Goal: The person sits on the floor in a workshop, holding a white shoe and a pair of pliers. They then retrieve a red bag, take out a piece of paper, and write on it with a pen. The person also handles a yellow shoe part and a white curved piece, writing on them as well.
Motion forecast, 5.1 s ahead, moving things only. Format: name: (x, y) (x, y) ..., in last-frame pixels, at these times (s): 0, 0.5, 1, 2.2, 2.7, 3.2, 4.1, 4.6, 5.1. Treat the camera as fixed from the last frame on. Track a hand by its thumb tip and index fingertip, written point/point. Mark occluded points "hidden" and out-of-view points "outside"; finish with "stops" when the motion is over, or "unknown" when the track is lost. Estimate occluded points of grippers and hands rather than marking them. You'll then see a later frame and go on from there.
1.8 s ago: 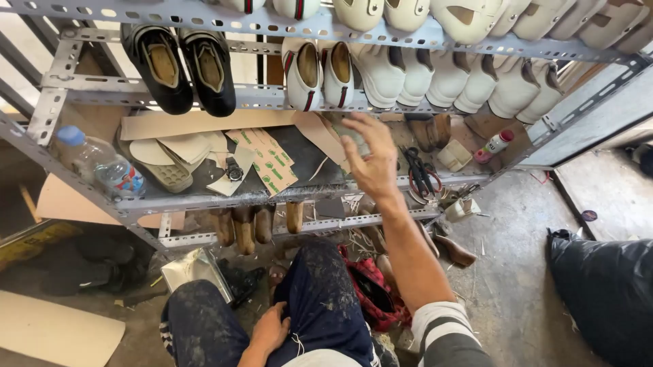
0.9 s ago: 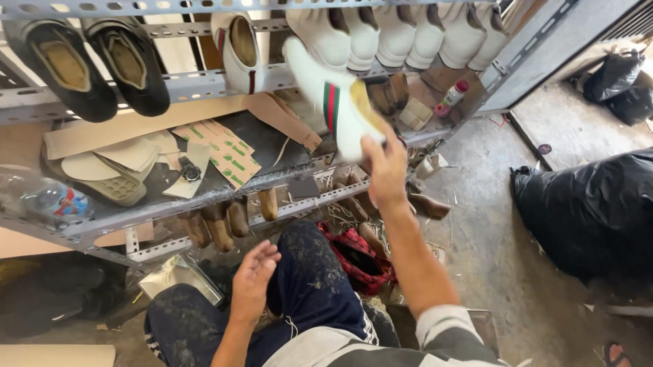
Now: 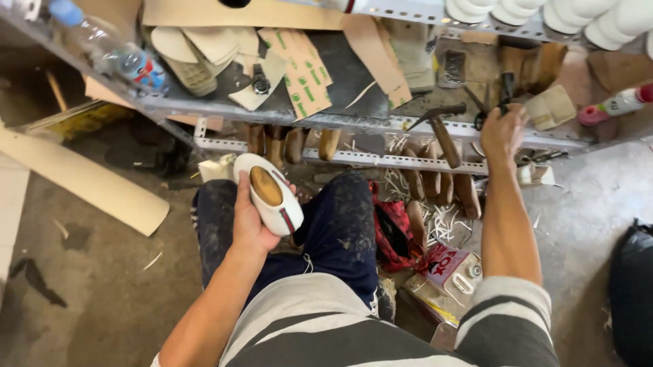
white shoe with red and green stripes: (267, 193) (236, 193) (207, 200) (218, 206) (222, 214) (238, 230) (346, 217) (404, 208) (503, 199)
black pincer pliers: (506, 94) (316, 283) (296, 299) (307, 289) (350, 242) (476, 101) (479, 113) stops
left hand: (243, 171)/(275, 175) (206, 181)/(229, 172) (189, 205)/(199, 185) (181, 194)/(209, 186) (192, 210)/(217, 195) (215, 234)/(247, 219) (268, 251)/(274, 201) (268, 240)/(270, 226) (283, 247)/(280, 228)
right hand: (497, 111)/(507, 109) (328, 293)/(306, 283) (312, 306)/(288, 298) (307, 307)/(301, 305) (344, 262)/(337, 258) (476, 113)/(478, 115) (388, 251)/(327, 235) (431, 262)/(395, 208) (511, 253)/(502, 206)

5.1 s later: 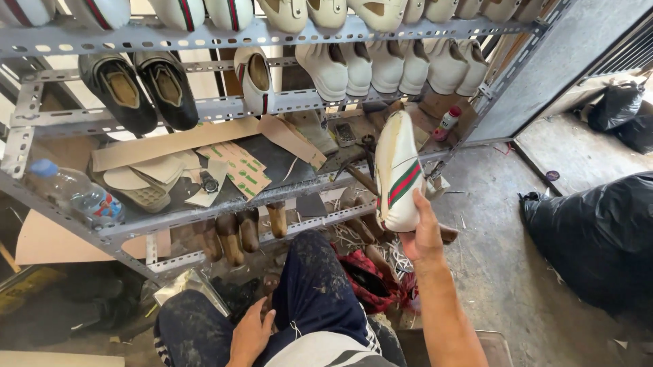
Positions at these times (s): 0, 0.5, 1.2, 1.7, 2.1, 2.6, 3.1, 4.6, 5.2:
white shoe with red and green stripes: (399, 171) (297, 76) (301, 93) (301, 93) (301, 93) (301, 93) (301, 93) hidden hidden
red patterned bag: (369, 282) (369, 282) (366, 278) (363, 276) (377, 258) (414, 217) (262, 278) (286, 277) (276, 269)
white curved paper piece: hidden hidden hidden hidden hidden hidden hidden (284, 293) (300, 287)
right hand: (415, 191)/(402, 177) (296, 71)/(314, 73) (389, 302)/(394, 300) (380, 296)/(380, 295) (394, 263)/(396, 265) (401, 219)/(403, 218) (332, 292)/(340, 286) (296, 300)/(302, 295) (325, 283)/(327, 284)

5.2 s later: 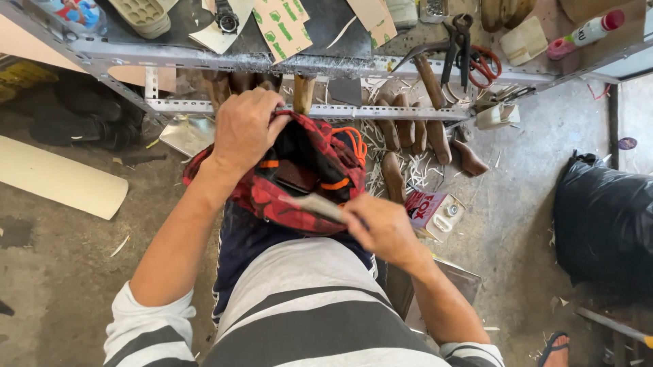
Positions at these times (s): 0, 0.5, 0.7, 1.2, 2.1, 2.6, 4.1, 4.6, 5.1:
red patterned bag: (291, 173) (307, 164) (295, 172) (294, 167) (271, 168) stops
white curved paper piece: (314, 207) (246, 159) (292, 219) (277, 223) (242, 183) (273, 194) (294, 205) stops
clear ballpoint pen: hidden hidden hidden hidden (302, 198) (408, 222) (360, 247) stops
left hand: (288, 117)/(280, 105) (274, 171)/(286, 162) (287, 223)/(294, 206) (271, 230)/(266, 221) (183, 164)/(262, 138) (246, 179)/(287, 158) (264, 204)/(318, 160) stops
right hand: (346, 214)/(347, 213) (287, 207)/(283, 203) (302, 208)/(307, 209) (323, 164)/(323, 153) (320, 206)/(312, 194) (379, 222)/(383, 216) (317, 225)/(322, 218) stops

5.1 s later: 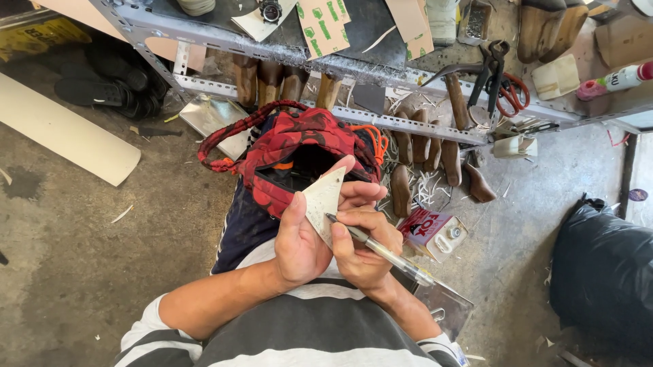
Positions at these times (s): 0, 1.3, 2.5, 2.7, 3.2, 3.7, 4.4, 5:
left hand: (296, 194)/(352, 161) (294, 191)/(348, 159) (294, 186)/(349, 159) (293, 186)/(349, 159) (293, 186)/(348, 157) (293, 185)/(348, 156) (293, 181)/(347, 156) (291, 179)/(345, 153)
right hand: (338, 223)/(344, 218) (337, 221)/(343, 216) (336, 223)/(341, 217) (337, 222)/(343, 217) (338, 222)/(343, 215) (337, 222)/(342, 216) (336, 220)/(341, 213) (358, 226)/(361, 215)

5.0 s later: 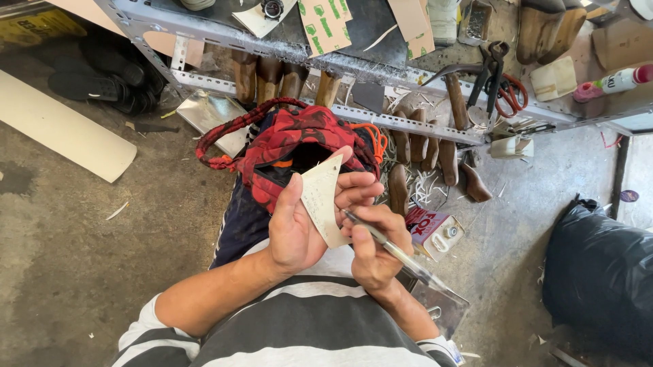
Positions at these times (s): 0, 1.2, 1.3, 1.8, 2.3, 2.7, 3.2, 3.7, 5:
clear ballpoint pen: (394, 251) (406, 259) (391, 258) (374, 250) (391, 256) (394, 256) (392, 253) (389, 251) (375, 254)
right hand: (360, 225)/(363, 214) (372, 232)/(372, 217) (352, 232)/(359, 221) (333, 226)/(340, 218) (356, 231)/(361, 222) (361, 234)/(364, 223) (357, 229)/(361, 220) (354, 228)/(358, 218) (338, 229)/(349, 221)

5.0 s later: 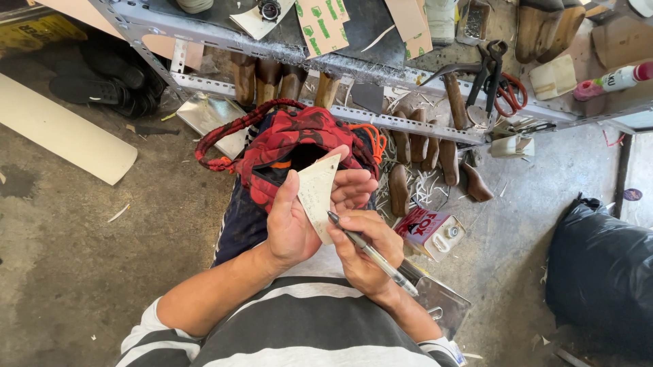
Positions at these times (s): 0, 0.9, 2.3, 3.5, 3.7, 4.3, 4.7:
red patterned bag: (304, 159) (304, 159) (304, 159) (304, 159) (304, 159) (327, 165) (318, 168)
white curved paper piece: (317, 192) (315, 190) (311, 190) (302, 178) (300, 177) (316, 176) (311, 177)
clear ballpoint pen: (372, 254) (371, 243) (383, 242) (359, 220) (361, 221) (391, 215) (395, 211)
left hand: (291, 173)/(346, 151) (288, 178)/(342, 151) (280, 170)/(340, 147) (291, 173)/(303, 141) (290, 176)/(299, 152) (300, 174)/(299, 154) (295, 161)/(292, 161)
right hand: (335, 229)/(346, 221) (332, 223)/(337, 217) (355, 210)/(357, 194) (330, 199)/(336, 188) (332, 204)/(341, 186) (377, 185)/(377, 175) (385, 178)/(382, 167)

